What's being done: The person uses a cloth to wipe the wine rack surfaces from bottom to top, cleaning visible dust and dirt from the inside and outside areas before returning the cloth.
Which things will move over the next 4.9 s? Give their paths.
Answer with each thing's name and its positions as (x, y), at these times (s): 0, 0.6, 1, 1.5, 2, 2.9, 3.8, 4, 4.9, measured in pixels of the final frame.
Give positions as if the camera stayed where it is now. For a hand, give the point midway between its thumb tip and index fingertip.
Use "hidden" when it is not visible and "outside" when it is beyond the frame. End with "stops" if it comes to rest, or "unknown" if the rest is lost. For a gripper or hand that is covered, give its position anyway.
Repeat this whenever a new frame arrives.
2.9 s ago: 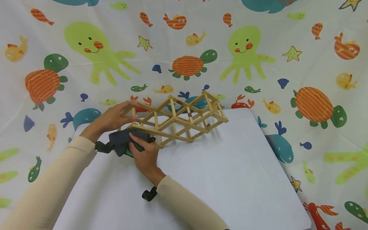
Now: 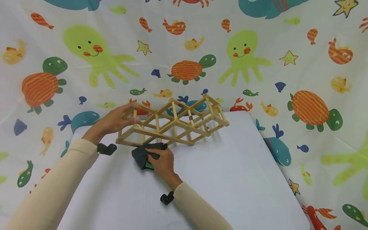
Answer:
dark gray and green cloth: (146, 155) (147, 153) (157, 155) (152, 159) (145, 155) (169, 150) (167, 150) (164, 155) (188, 151)
right hand: (142, 151) (146, 150) (154, 152) (151, 155) (143, 153) (166, 147) (164, 148) (163, 150) (188, 146)

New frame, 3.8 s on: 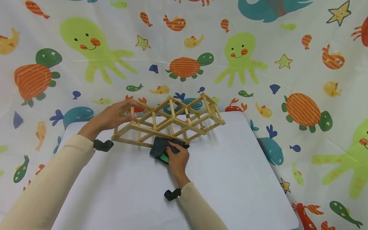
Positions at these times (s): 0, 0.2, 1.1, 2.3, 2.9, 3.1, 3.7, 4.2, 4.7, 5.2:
dark gray and green cloth: (164, 149) (160, 154) (185, 150) (193, 144) (196, 145) (189, 151) (183, 154) (159, 135) (140, 136) (139, 133)
right hand: (161, 146) (160, 149) (185, 145) (193, 140) (195, 141) (190, 145) (181, 148) (156, 131) (138, 132) (138, 128)

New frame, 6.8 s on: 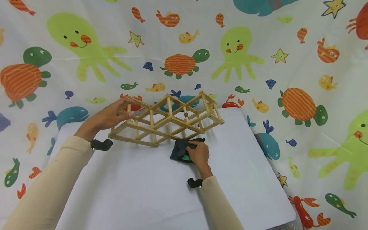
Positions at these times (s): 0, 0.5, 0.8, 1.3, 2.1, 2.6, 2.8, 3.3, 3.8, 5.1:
dark gray and green cloth: (184, 150) (183, 148) (183, 148) (175, 128) (177, 131) (204, 142) (201, 141) (206, 142) (211, 116) (221, 135)
right hand: (182, 143) (182, 142) (181, 142) (174, 121) (176, 123) (202, 135) (200, 134) (206, 134) (215, 111) (222, 127)

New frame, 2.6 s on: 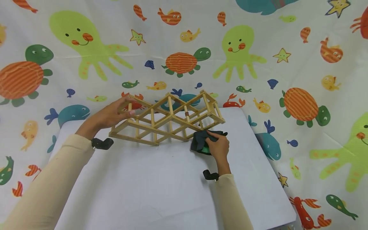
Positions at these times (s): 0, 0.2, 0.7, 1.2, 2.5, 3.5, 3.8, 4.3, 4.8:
dark gray and green cloth: (204, 141) (202, 140) (206, 141) (212, 115) (221, 135) (223, 86) (210, 95) (212, 99) (204, 99)
left hand: (132, 108) (132, 108) (132, 107) (132, 106) (132, 106) (130, 105) (131, 105) (130, 105) (124, 106)
right hand: (203, 134) (201, 133) (206, 134) (216, 111) (222, 127) (225, 82) (214, 84) (210, 96) (201, 100)

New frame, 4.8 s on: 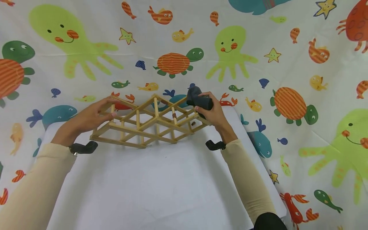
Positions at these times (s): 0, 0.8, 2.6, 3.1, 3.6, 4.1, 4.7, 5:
dark gray and green cloth: (198, 100) (196, 104) hidden (197, 105) (206, 108) (202, 111) (209, 116) (211, 118)

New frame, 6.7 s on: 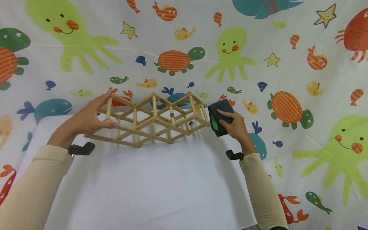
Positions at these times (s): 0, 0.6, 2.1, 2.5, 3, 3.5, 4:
dark gray and green cloth: (220, 117) (217, 114) (214, 97) (198, 96) (205, 94) (213, 101) (182, 87)
right hand: (216, 114) (211, 109) (206, 93) (195, 91) (201, 90) (206, 96) (176, 83)

